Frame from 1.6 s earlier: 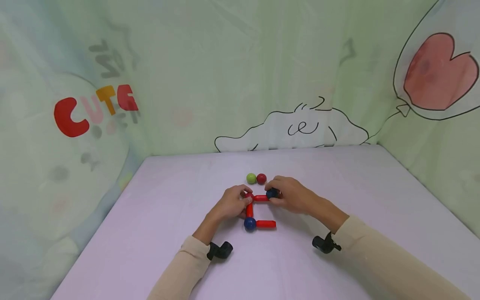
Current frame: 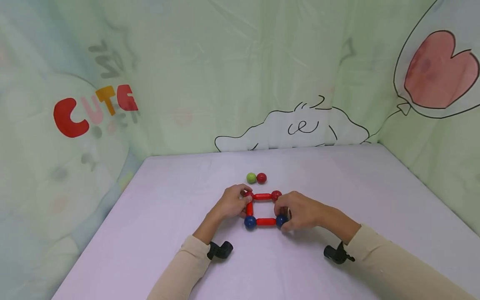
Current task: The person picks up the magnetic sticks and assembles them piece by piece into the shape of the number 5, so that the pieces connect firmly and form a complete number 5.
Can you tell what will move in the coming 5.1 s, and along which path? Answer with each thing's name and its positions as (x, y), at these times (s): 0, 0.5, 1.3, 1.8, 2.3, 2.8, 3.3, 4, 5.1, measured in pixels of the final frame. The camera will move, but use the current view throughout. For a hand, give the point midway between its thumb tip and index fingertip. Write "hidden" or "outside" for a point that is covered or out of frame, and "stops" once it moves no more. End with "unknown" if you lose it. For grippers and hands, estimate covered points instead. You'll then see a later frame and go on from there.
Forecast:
yellow-green magnetic stick: hidden hidden hidden hidden (303, 206) (302, 213) (295, 219) (288, 226) (284, 226)
right hand: (289, 223) (288, 222) (292, 209) (300, 195) (305, 201) (300, 205) (293, 206) (288, 215) (286, 211)

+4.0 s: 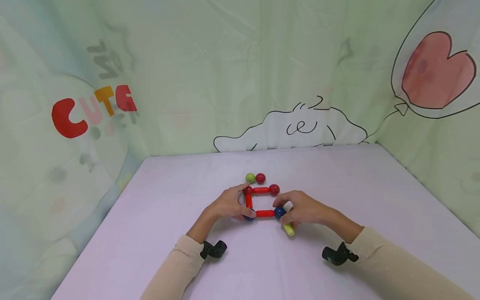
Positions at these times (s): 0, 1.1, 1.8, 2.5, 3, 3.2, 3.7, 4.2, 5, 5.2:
green magnetic ball: (251, 178) (251, 178) (251, 178) (251, 178) (251, 178) (251, 178) (251, 178) (248, 176) (248, 183) (255, 189)
left hand: (264, 198) (264, 196) (249, 193) (252, 176) (264, 175) (266, 176) (264, 177) (262, 175) (262, 182) (268, 188)
right hand: (287, 215) (285, 210) (284, 196) (283, 197) stops

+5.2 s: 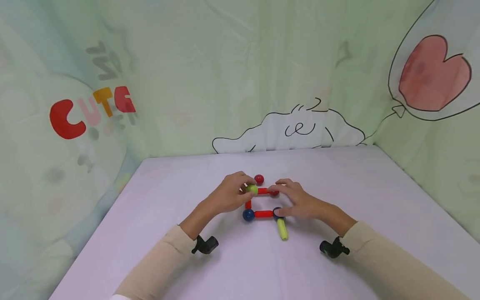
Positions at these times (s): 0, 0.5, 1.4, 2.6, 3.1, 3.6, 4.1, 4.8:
green magnetic ball: (253, 190) (261, 211) (284, 245) stops
left hand: (267, 190) (275, 211) (298, 245) (297, 239) (261, 203) (232, 195) (226, 204) (234, 203)
right hand: (282, 202) (287, 212) (286, 212) (285, 199) stops

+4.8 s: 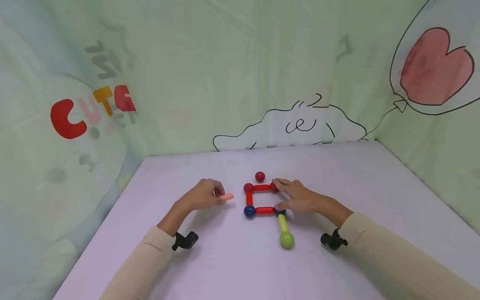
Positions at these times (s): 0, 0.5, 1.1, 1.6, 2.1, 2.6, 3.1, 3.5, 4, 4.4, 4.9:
pink magnetic stick: (225, 197) (245, 209) (266, 230) (271, 241) stops
left hand: (235, 200) (254, 212) (273, 232) (279, 242) (278, 241) (277, 240) (270, 212) (266, 195) (267, 175) (270, 169) (272, 175)

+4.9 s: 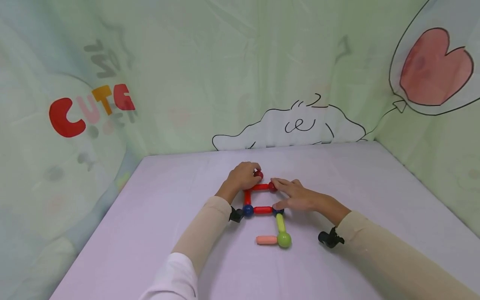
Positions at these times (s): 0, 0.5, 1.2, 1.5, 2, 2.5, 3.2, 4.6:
red magnetic ball: (258, 176) (256, 174) (251, 177) (249, 179) (250, 186) (251, 199) (248, 222) (251, 237)
left hand: (271, 175) (270, 173) (266, 176) (264, 179) (265, 187) (267, 200) (266, 223) (273, 244)

